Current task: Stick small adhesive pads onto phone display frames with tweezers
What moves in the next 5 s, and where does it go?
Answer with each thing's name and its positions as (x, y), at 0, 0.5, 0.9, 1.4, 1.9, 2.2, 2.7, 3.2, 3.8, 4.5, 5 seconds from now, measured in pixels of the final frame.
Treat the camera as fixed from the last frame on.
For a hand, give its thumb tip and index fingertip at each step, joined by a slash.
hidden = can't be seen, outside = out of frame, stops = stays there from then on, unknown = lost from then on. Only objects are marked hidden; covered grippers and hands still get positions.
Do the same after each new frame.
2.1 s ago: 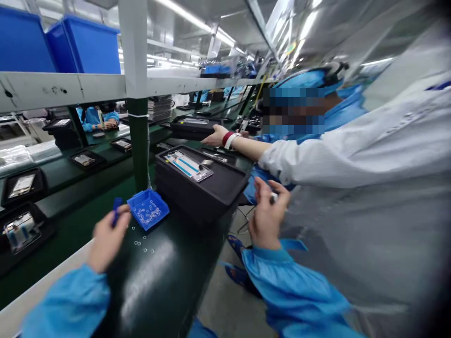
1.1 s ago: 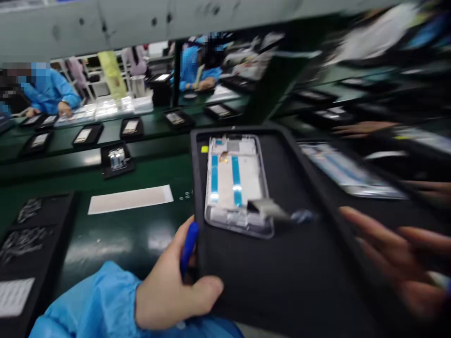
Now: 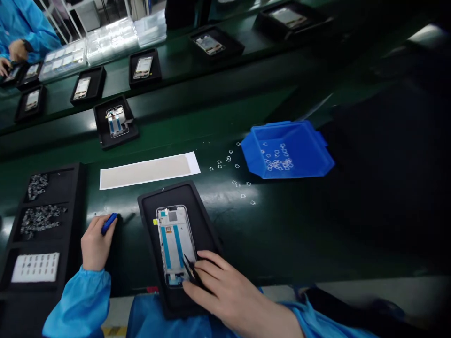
blue pen-shaped tool with cream tip: (109, 223) (139, 221) (164, 257) (112, 270) (123, 245) (128, 235) (133, 236) (142, 222) (153, 217) (163, 219) (165, 220)
black tweezers with white wrap: (193, 272) (205, 250) (208, 222) (202, 220) (209, 229) (206, 235) (206, 238) (295, 173) (200, 219) stops
tiny black phone component: hidden (171, 228) (178, 229) (173, 234) (177, 237) (176, 240) (180, 235) (177, 207) (183, 206) hidden hidden
left hand: (115, 220)/(114, 217) (168, 225)/(167, 227) (175, 231)/(176, 227) (102, 272)/(146, 258) (115, 243)/(145, 248) (115, 225)/(141, 241) (123, 222)/(144, 238) (159, 217)/(155, 214) (168, 215)/(166, 210) (176, 214)/(176, 211) (175, 217)/(181, 210)
right hand: (197, 283)/(184, 282) (178, 235)/(175, 224) (183, 229)/(182, 216) (177, 231)/(180, 219) (179, 233)/(182, 220) (177, 238)/(182, 224) (182, 238)/(184, 228) (284, 167)/(282, 153) (191, 205)/(182, 200) stops

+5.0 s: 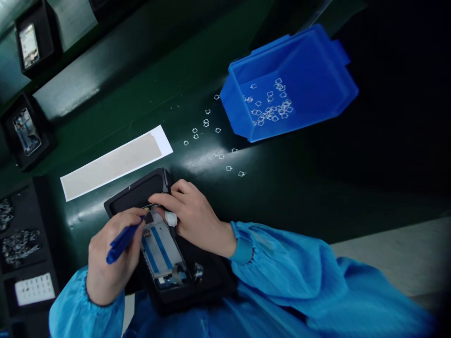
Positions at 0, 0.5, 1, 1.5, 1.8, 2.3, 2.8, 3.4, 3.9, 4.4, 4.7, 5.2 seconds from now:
blue pen-shaped tool with cream tip: (125, 238) (124, 228) (144, 240) (153, 228) (148, 167) (156, 160) (147, 152) (134, 200) (138, 200) (140, 199) (142, 199) (150, 198)
black tweezers with white wrap: (171, 218) (169, 217) (170, 216) (177, 212) (195, 122) (168, 122) (207, 120) (177, 201) (174, 201) (174, 201) (175, 201) (177, 205)
small adhesive pad: hidden hidden hidden hidden hidden (148, 140) (156, 140) (146, 211) stops
left hand: (142, 226)/(143, 219) (141, 221)/(141, 216) (129, 233)/(137, 220) (133, 227)/(145, 211) (135, 172)/(145, 157) (145, 163)/(155, 151) (138, 158)/(146, 145) (139, 205)/(143, 206) (140, 204)/(143, 206) (141, 204)/(144, 204) (142, 204)/(145, 203) (145, 203)/(146, 200)
right hand: (162, 204)/(148, 199) (160, 203)/(148, 198) (157, 208)/(147, 204) (166, 197)/(152, 190) (168, 126)/(167, 126) (149, 129)/(161, 130) (170, 123)/(187, 133) (151, 205)/(163, 211) stops

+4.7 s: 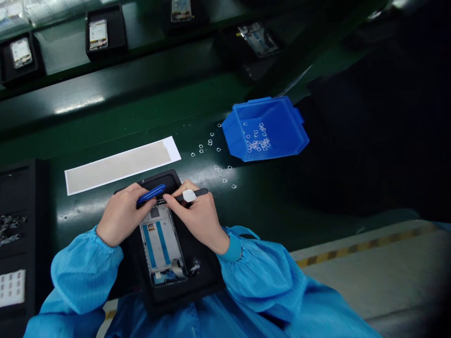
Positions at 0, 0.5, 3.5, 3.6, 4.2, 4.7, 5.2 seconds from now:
blue pen-shaped tool with cream tip: (151, 194) (157, 195) (22, 244) (50, 249) (96, 247) (91, 241) (2, 317)
black tweezers with white wrap: (187, 196) (190, 199) (222, 203) (200, 221) (126, 234) (129, 229) (131, 224)
tiny black phone component: hidden hidden (51, 239) (69, 242) (105, 237) (106, 231) (105, 244)
left hand: (152, 198)/(152, 198) (153, 199)/(153, 197) (42, 245)/(46, 240) (65, 248)/(67, 244) (107, 240)/(107, 233) (99, 233)/(100, 228) outside/(57, 274)
right hand: (166, 194)/(173, 205) (168, 197)/(176, 206) (201, 192)/(199, 184) (166, 211)/(162, 200) (109, 237)/(103, 228) (112, 231)/(108, 223) (108, 240)/(112, 223)

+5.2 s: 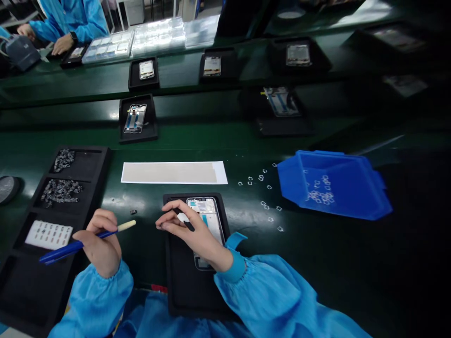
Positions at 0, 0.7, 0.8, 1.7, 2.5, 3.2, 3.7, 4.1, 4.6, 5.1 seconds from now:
blue pen-shaped tool with cream tip: (86, 243) (125, 245) (130, 244) (148, 241) (177, 197) (180, 211) (198, 211) (204, 217) (197, 214) (210, 230)
black tweezers with white wrap: (183, 219) (194, 224) (198, 224) (217, 221) (304, 221) (223, 279) (231, 220) (231, 219) (230, 220) (242, 218)
tiny black phone component: (157, 226) (171, 230) (174, 227) (192, 216) (210, 198) (211, 213) hidden hidden hidden hidden
left hand: (72, 233)/(116, 233) (132, 232)/(149, 243) (154, 228)/(155, 241) (172, 229)/(162, 231) (195, 199)/(188, 193) (192, 213)/(190, 208) (210, 213)/(209, 207) (214, 215)/(216, 211) (210, 214)/(210, 210) (195, 218)/(204, 212)
right hand: (162, 224)/(165, 212) (171, 228)/(173, 214) (174, 226)/(177, 212) (193, 220)/(199, 206) (291, 207)/(289, 201) (229, 284)/(211, 280) (222, 215)/(218, 205) (223, 217)/(219, 204) (222, 216)/(217, 203) (234, 209)/(224, 201)

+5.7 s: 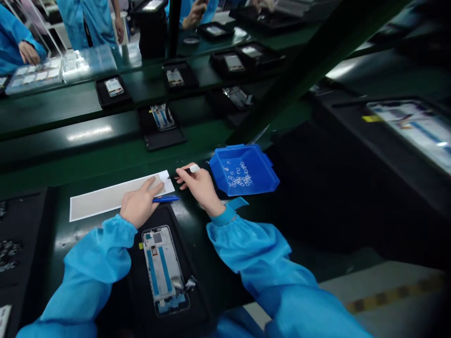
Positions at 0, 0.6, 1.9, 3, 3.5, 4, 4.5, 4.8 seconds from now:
blue pen-shaped tool with cream tip: (164, 199) (166, 200) (153, 222) (163, 223) (161, 221) (131, 290) (34, 176) (58, 169)
black tweezers with white wrap: (191, 170) (181, 171) (190, 225) (194, 231) (186, 228) (202, 234) (204, 227) (190, 226)
black tray with phone display frame: (168, 270) (168, 270) (168, 270) (168, 270) (168, 270) (168, 279) (82, 171) (68, 150)
small adhesive pad: hidden (163, 180) (165, 227) (167, 228) (164, 228) hidden hidden hidden
left hand: (156, 200)/(161, 187) (157, 200)/(165, 188) (156, 224)/(155, 228) (157, 225)/(155, 223) (157, 224)/(155, 224) (133, 287)/(129, 261) (53, 182)/(54, 173) (69, 149)/(61, 148)
right hand: (175, 169)/(177, 174) (167, 171)/(174, 175) (172, 222)/(178, 231) (175, 224)/(180, 236) (170, 224)/(176, 233) (185, 226)/(184, 228) (194, 217)/(182, 207) (180, 219)/(169, 209)

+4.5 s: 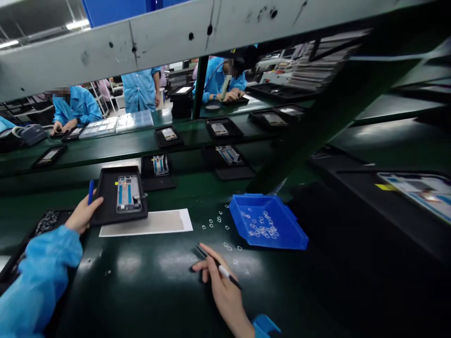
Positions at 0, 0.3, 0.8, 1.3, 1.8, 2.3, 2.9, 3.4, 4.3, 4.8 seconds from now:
blue pen-shaped tool with cream tip: (91, 192) (107, 190) (135, 186) outside (100, 282) (112, 298) (89, 276) outside (104, 267) (95, 287)
black tweezers with white wrap: (222, 269) (207, 265) (243, 265) (207, 275) (161, 280) (146, 274) (152, 270) (150, 280) (160, 276) (161, 273)
black tray with phone display frame: (121, 194) (114, 177) (106, 184) stops
black tray with phone display frame: (158, 172) (158, 172) (168, 184) (185, 326) (170, 310) stops
tiny black phone component: hidden hidden hidden hidden (118, 275) (126, 275) (133, 274) (134, 283) (133, 270) (139, 269)
left hand: (100, 199)/(102, 192) (114, 176)/(109, 174) (145, 197)/(141, 197) (127, 335)/(129, 323) (117, 277)/(117, 274) (124, 281)/(126, 277) (96, 267)/(101, 264) (103, 325)/(120, 312) (114, 261)/(115, 263) (119, 274)/(116, 277)
right hand: (211, 255)/(200, 244) (197, 255)/(187, 244) (231, 247)/(224, 235) (193, 266)/(193, 246) (145, 278)/(142, 258) (127, 279)/(130, 260) (137, 275)/(136, 254) (136, 284)/(131, 261) (140, 276)/(143, 256) (143, 272)/(146, 254)

